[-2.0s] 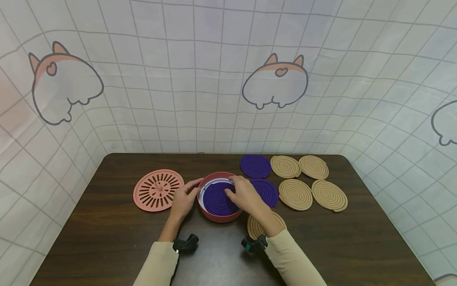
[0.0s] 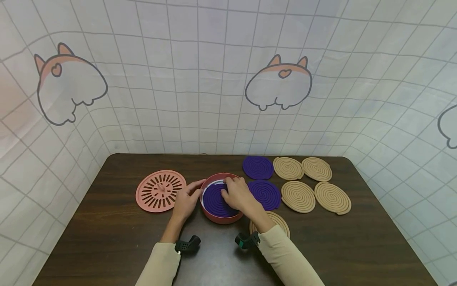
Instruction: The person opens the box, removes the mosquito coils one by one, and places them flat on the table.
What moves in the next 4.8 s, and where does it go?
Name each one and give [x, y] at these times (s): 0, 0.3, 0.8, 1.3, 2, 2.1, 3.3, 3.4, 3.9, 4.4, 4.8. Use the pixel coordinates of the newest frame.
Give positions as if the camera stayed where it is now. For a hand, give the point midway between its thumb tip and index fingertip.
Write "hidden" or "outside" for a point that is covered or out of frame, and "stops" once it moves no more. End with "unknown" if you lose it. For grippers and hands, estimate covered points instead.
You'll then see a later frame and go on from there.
right hand: [223, 185] [223, 186] [225, 187] [225, 185] [227, 183] [227, 182] [230, 185] [231, 187] [232, 188] [231, 190] [235, 186]

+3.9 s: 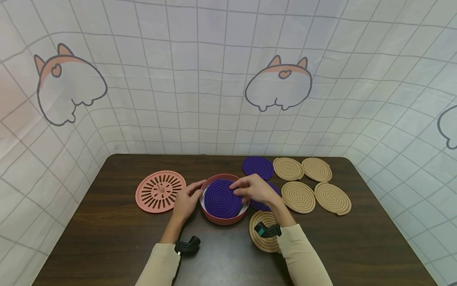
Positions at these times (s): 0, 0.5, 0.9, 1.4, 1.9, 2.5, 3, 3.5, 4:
purple spiral mosquito coil: [223, 199] [222, 198] [225, 195] [232, 187] [239, 188] [252, 191] [264, 194] [272, 196] [282, 200]
right hand: [232, 189] [231, 191] [235, 187] [243, 182] [250, 184] [263, 187] [275, 190] [284, 193] [293, 197]

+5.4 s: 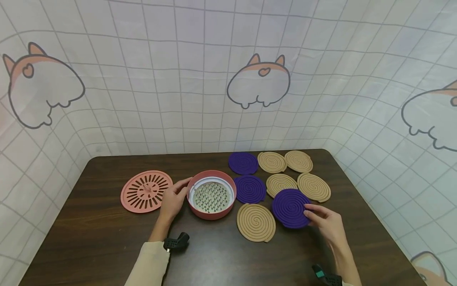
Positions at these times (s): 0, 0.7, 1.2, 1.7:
purple spiral mosquito coil: [292, 208] [301, 219] [298, 223] [297, 222]
right hand: [301, 205] [309, 215] stops

